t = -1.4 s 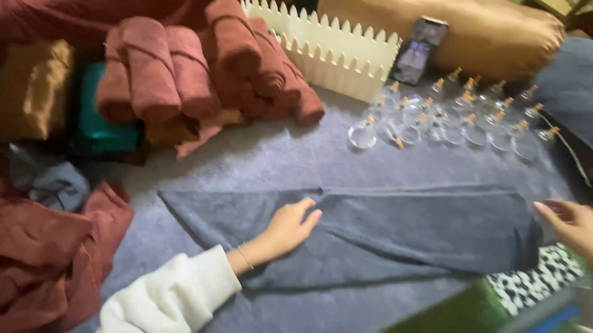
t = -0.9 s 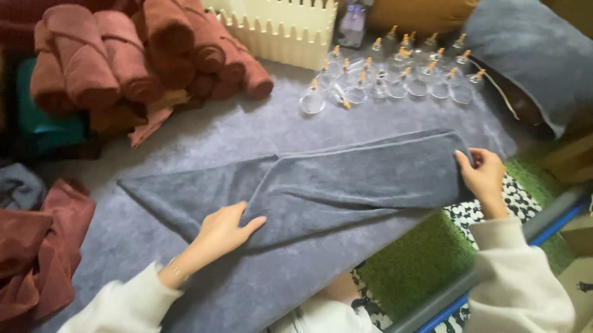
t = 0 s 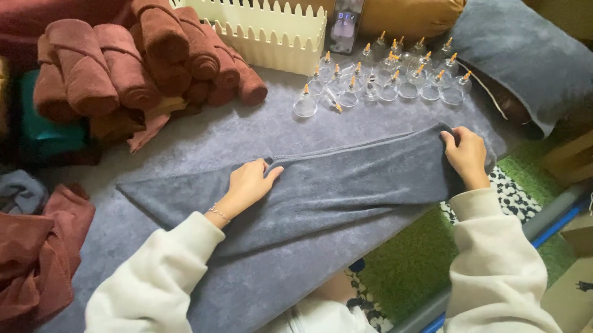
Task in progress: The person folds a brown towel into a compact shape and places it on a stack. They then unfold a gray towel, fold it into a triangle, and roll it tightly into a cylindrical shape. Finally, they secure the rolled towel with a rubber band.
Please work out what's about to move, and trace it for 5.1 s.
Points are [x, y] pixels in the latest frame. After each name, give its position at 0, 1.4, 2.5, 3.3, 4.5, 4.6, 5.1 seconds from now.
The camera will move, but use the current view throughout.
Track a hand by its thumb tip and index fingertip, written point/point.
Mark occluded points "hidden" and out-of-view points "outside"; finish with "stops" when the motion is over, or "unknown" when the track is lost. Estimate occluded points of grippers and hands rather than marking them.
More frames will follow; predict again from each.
left hand: [279, 169]/[262, 180] [297, 236]/[292, 236] [273, 171]/[263, 177] [263, 217]/[258, 203] [233, 242]/[218, 256] [232, 243]/[215, 258] [233, 263]/[250, 232]
right hand: [443, 132]/[449, 138] [471, 162]/[464, 161] [434, 122]/[438, 126] [440, 116]/[439, 128] [423, 147]/[426, 129] [423, 147]/[426, 129] [425, 202]/[417, 173]

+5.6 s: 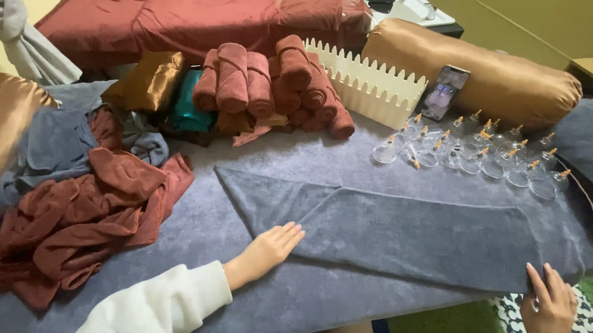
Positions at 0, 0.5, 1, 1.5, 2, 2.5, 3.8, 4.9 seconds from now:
gray-blue towel: [385, 231] [392, 213] [367, 218] [353, 226] [342, 225] [342, 223] [298, 210] [319, 217]
left hand: [284, 242]/[303, 233] [273, 199]/[290, 186] [247, 158]/[244, 153] [245, 187]/[218, 188] [188, 208]/[181, 213] [172, 218]/[137, 226] [437, 210]/[445, 204] [489, 223]/[482, 224]
right hand: [531, 294]/[529, 266] [570, 273]/[567, 244] unknown

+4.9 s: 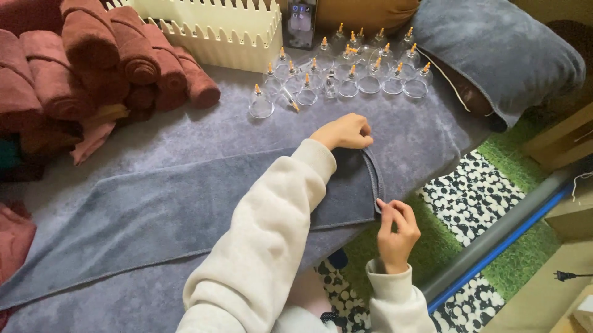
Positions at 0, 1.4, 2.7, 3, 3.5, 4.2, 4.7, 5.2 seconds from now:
gray-blue towel: [199, 208] [184, 206] [173, 211] [173, 206] [173, 207] [153, 212] stops
left hand: [369, 143]/[364, 145] [352, 146]/[352, 149] [340, 145]/[340, 153] [334, 147]/[341, 151] [344, 148]/[343, 150] [327, 148]/[324, 150] [321, 144]/[327, 149] [318, 144]/[314, 149]
right hand: [387, 206]/[379, 200] [368, 213]/[366, 205] [357, 208]/[357, 205] [344, 214]/[344, 206] [350, 204]/[365, 195] [342, 212]/[342, 206] [334, 203]/[344, 198] [327, 208]/[335, 201]

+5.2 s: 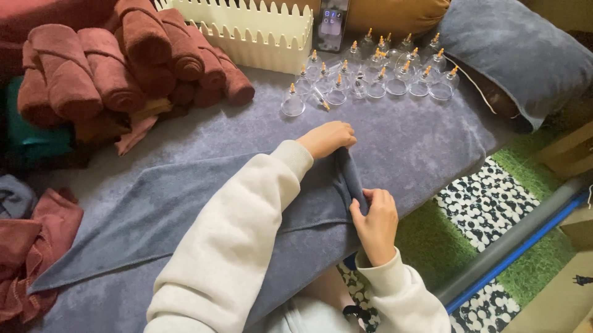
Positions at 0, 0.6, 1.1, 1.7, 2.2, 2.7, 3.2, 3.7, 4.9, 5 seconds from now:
gray-blue towel: [190, 199] [181, 199] [185, 199] [182, 202] [182, 201] [183, 200] [181, 198] [174, 199] stops
left hand: [345, 143]/[342, 146] [342, 147]/[341, 150] [339, 149]/[338, 153] [334, 148]/[335, 151] [333, 151]/[342, 153] [335, 151]/[338, 156] [333, 151]/[334, 154] [320, 152]/[322, 153] [321, 152]/[321, 152] [314, 153]/[320, 151]
right hand: [357, 202]/[365, 195] [356, 210]/[356, 199] [348, 206]/[351, 197] [346, 198]/[352, 182] [347, 199]/[349, 185] [351, 218]/[358, 201] [350, 211]/[360, 198] [339, 211]/[346, 204] [322, 201]/[312, 172] [317, 203]/[306, 174]

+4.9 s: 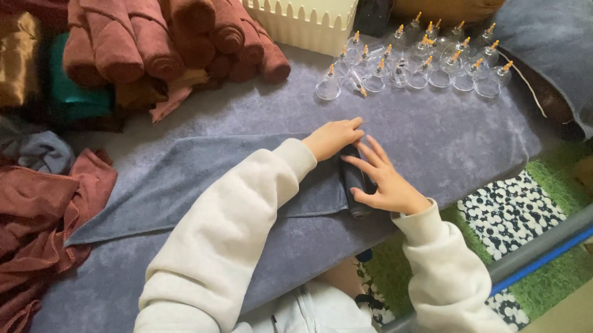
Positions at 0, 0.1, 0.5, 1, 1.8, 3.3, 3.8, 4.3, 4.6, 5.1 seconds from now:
gray-blue towel: [204, 174] [204, 171] [244, 173] [247, 180] [245, 178] [253, 185] [251, 186] [251, 186] [247, 187] [246, 189]
left hand: [352, 141]/[354, 140] [345, 141]/[352, 139] [337, 218]/[341, 186] [383, 205]/[361, 179] [352, 203]/[344, 180] [359, 215]/[345, 197] [352, 213]/[328, 197] [349, 216]/[323, 198] [335, 219]/[321, 202] [340, 217]/[315, 199]
right hand: [352, 190]/[345, 159] [347, 192]/[339, 161] [350, 175]/[335, 163] [349, 176]/[333, 158] [335, 143]/[326, 135] [347, 155]/[331, 148] [333, 154]/[335, 149] [347, 156]/[327, 151] [333, 158]/[320, 156] [318, 158]/[311, 150]

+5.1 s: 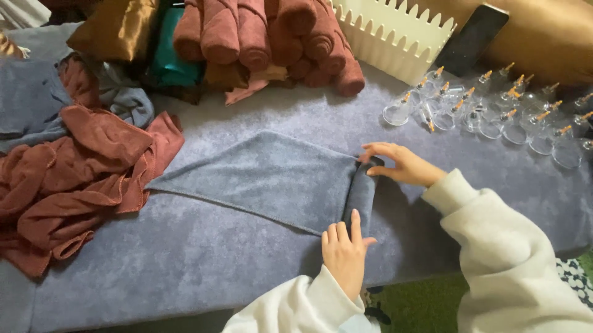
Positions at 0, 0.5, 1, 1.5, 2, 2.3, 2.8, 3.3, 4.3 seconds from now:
gray-blue towel: [292, 182] [292, 181] [295, 191] [291, 189] [288, 191] [290, 194] [286, 192] [274, 193] [285, 199]
left hand: [374, 236]/[355, 211] [361, 227]/[342, 205] [352, 243]/[343, 225] [340, 245]/[342, 223] [350, 245]/[330, 220] [352, 249]/[330, 233] [339, 241]/[318, 227] [350, 252]/[317, 220] [333, 244]/[314, 218]
right hand: [369, 173]/[363, 163] [377, 183]/[356, 167] [380, 196]/[357, 185] [377, 190]/[352, 180] [371, 199]/[346, 180] [372, 196]/[343, 178] [352, 218]/[331, 190] [329, 228]/[322, 194] [343, 229]/[325, 201]

